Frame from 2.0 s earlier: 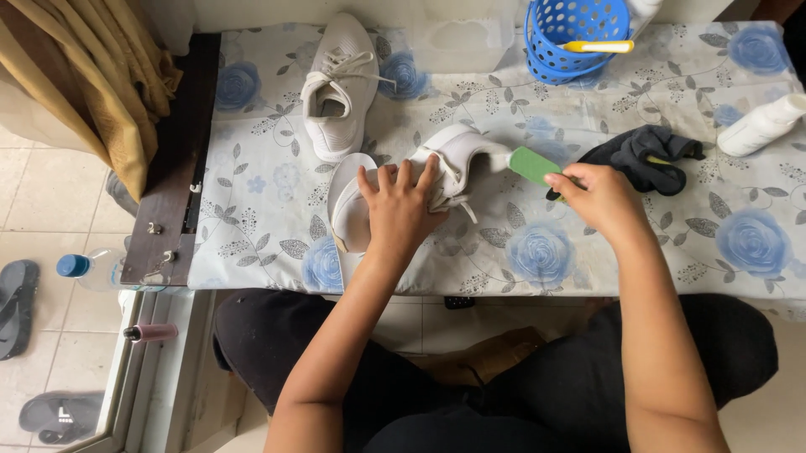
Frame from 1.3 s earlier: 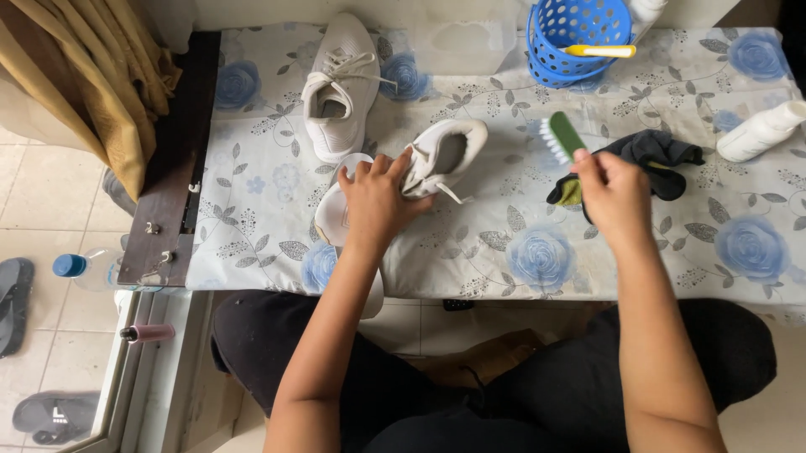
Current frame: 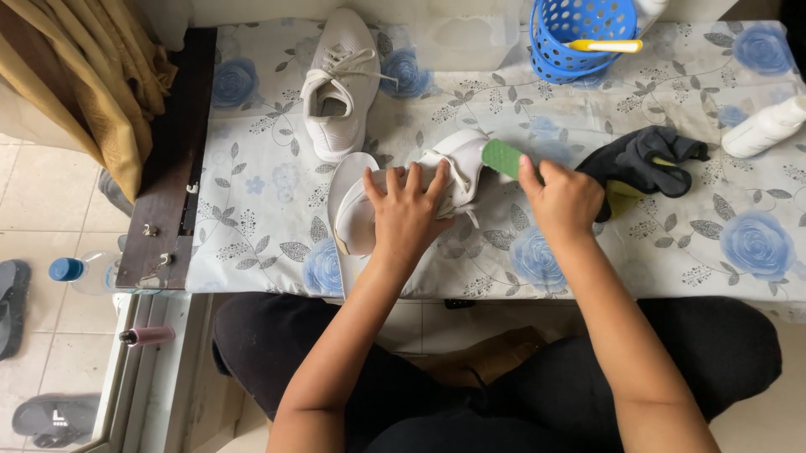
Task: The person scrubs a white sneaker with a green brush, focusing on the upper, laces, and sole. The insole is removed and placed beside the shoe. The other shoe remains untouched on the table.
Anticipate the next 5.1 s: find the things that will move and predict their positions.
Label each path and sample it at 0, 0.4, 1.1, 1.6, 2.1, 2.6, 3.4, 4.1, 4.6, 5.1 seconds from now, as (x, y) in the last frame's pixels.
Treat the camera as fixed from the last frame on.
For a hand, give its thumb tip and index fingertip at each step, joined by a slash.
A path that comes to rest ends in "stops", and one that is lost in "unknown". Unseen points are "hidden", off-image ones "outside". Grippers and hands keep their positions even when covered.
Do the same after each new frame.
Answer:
green scrub brush: (511, 162) (508, 162) (540, 174) (523, 169) (507, 156) (524, 178) (505, 150) (535, 159) (495, 151) (545, 150)
right hand: (521, 161)/(546, 189) (514, 157)/(546, 186) (546, 175)/(564, 200) (530, 170)/(555, 195) (513, 154)/(544, 180) (530, 173)/(549, 190) (515, 144)/(547, 167) (545, 155)/(578, 176) (502, 146)/(535, 163) (559, 141)/(583, 166)

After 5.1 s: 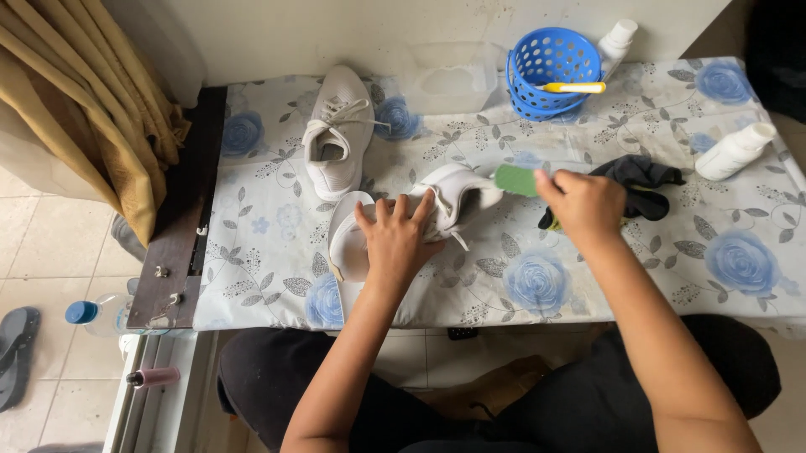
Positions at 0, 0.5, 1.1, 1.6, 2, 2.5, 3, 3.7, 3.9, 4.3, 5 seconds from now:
green scrub brush: (524, 182) (562, 185) (503, 198) (490, 199) (516, 188) (521, 205) (487, 222) (500, 187) (501, 193) (532, 179) (589, 172)
left hand: (439, 247)/(428, 194) (439, 250)/(430, 196) (443, 248)/(437, 201) (442, 245)/(428, 198) (443, 243)/(427, 196) (441, 242)/(426, 194) (444, 239)/(423, 191) (446, 243)/(430, 195) (447, 245)/(433, 197) (446, 245)/(433, 197) (407, 225)/(403, 200)
right hand: (536, 174)/(560, 195) (573, 183)/(593, 202) (515, 203)/(517, 226) (501, 198)/(506, 227) (532, 188)/(534, 213) (523, 221)/(536, 214) (490, 239)/(501, 226) (498, 208)/(518, 193) (500, 210)/(519, 196) (526, 199)/(547, 192) (591, 190)/(604, 186)

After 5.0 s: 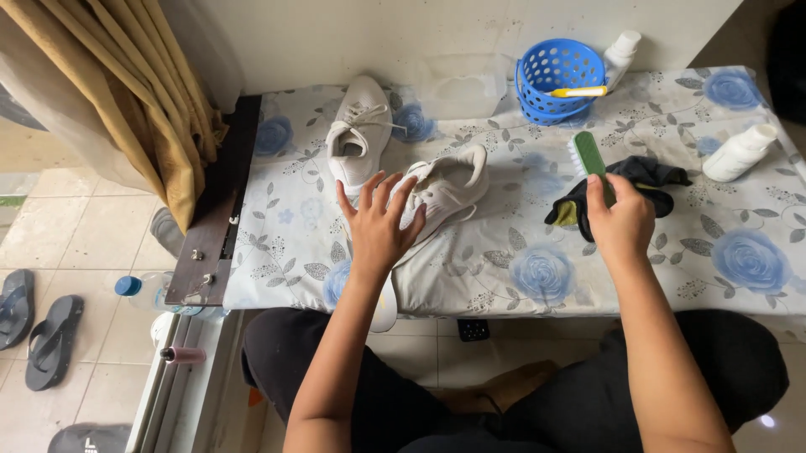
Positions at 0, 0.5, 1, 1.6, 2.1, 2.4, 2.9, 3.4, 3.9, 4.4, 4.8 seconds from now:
green scrub brush: (591, 164) (592, 168) (568, 170) (535, 185) (537, 185) (525, 190) (518, 201) (509, 205) stops
white sneaker: (436, 194) (434, 197) (433, 197) (439, 196) (449, 201) (452, 200) (451, 201) (456, 203) (465, 194) stops
left hand: (418, 204)/(414, 180) (395, 208)/(398, 203) (412, 224)/(400, 189) (430, 250)/(406, 187) (438, 240)/(416, 203) (441, 257)/(410, 209) (446, 258)/(413, 213) (453, 296)/(425, 215) (475, 278)/(451, 213) (480, 274)/(467, 240) (479, 273)/(469, 242)
right hand: (592, 180)/(605, 178) (591, 186)/(603, 178) (573, 190)/(579, 182) (542, 204)/(551, 190) (543, 205)/(552, 194) (534, 209)/(543, 196) (523, 216)/(532, 205) (515, 221)/(525, 209) stops

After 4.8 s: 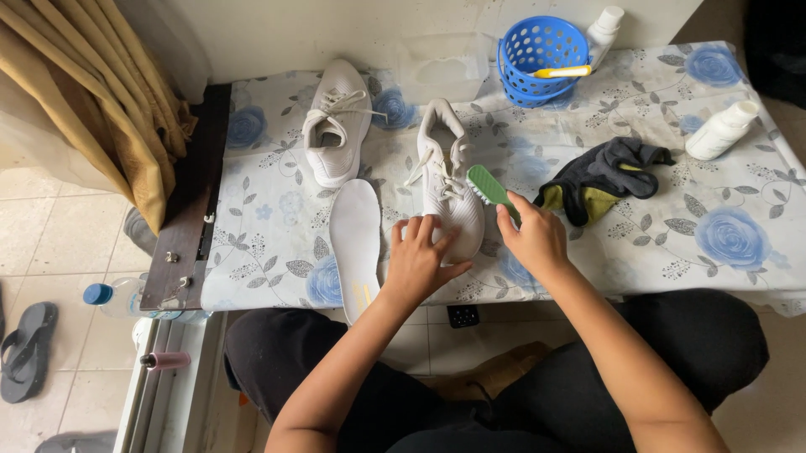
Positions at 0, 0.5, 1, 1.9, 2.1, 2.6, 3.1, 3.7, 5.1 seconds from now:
green scrub brush: (491, 190) (476, 203) (474, 205) (471, 215) (473, 217) (470, 224) (459, 194) (512, 174) (477, 243)
left hand: (466, 266)/(454, 234) (472, 266)/(453, 237) (436, 234)/(420, 218) (449, 243)/(431, 198) (459, 256)/(442, 207) (459, 260)/(441, 241) (451, 260)/(450, 247) (439, 257)/(444, 254) (465, 249)/(410, 191)
right hand: (499, 210)/(507, 195) (487, 221)/(493, 207) (484, 223)/(491, 208) (487, 233)/(487, 219) (491, 236)/(488, 223) (494, 240)/(484, 226) (471, 210)/(474, 192) (519, 194)/(525, 178) (491, 261)/(492, 248)

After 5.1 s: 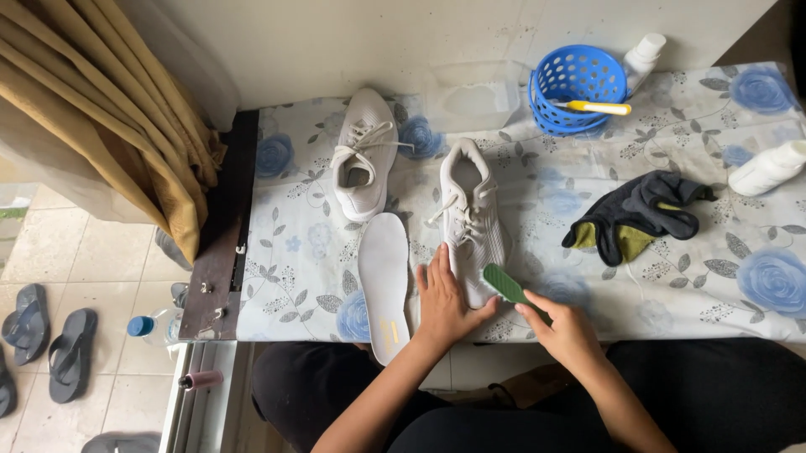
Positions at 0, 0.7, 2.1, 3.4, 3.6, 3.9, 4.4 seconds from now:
green scrub brush: (510, 289) (497, 163) (485, 193) (504, 291) (505, 288) (498, 277) (510, 248)
right hand: (524, 310)/(525, 295) (505, 180)/(512, 164) (497, 214)/(503, 195) (514, 304)/(517, 288) (519, 300)/(519, 285) (507, 295)/(512, 283) (517, 267)/(523, 259)

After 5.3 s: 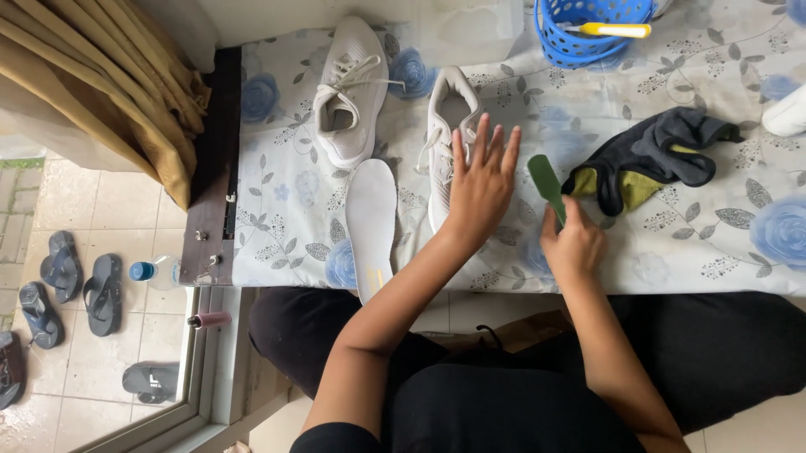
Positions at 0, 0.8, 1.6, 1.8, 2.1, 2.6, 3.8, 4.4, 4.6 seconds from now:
green scrub brush: (548, 185) (537, 190) (534, 190) (533, 190) (534, 191) (534, 194) (513, 35) (483, 7) (492, 11)
left hand: (505, 178)/(517, 131) (337, 164)/(316, 130) (425, 154)/(418, 168) (423, 127)/(419, 144) (384, 106)/(370, 117) (522, 262)/(511, 201) (439, 217)/(414, 181) (407, 202)/(404, 184) (407, 201)/(405, 186)
right hand: (549, 206)/(559, 201) (540, 214)/(551, 201) (539, 212)/(548, 201) (539, 210)/(547, 201) (540, 212)/(548, 203) (540, 218)/(550, 203) (524, 57)/(534, 22) (495, 18)/(507, 21) (507, 28)/(513, 17)

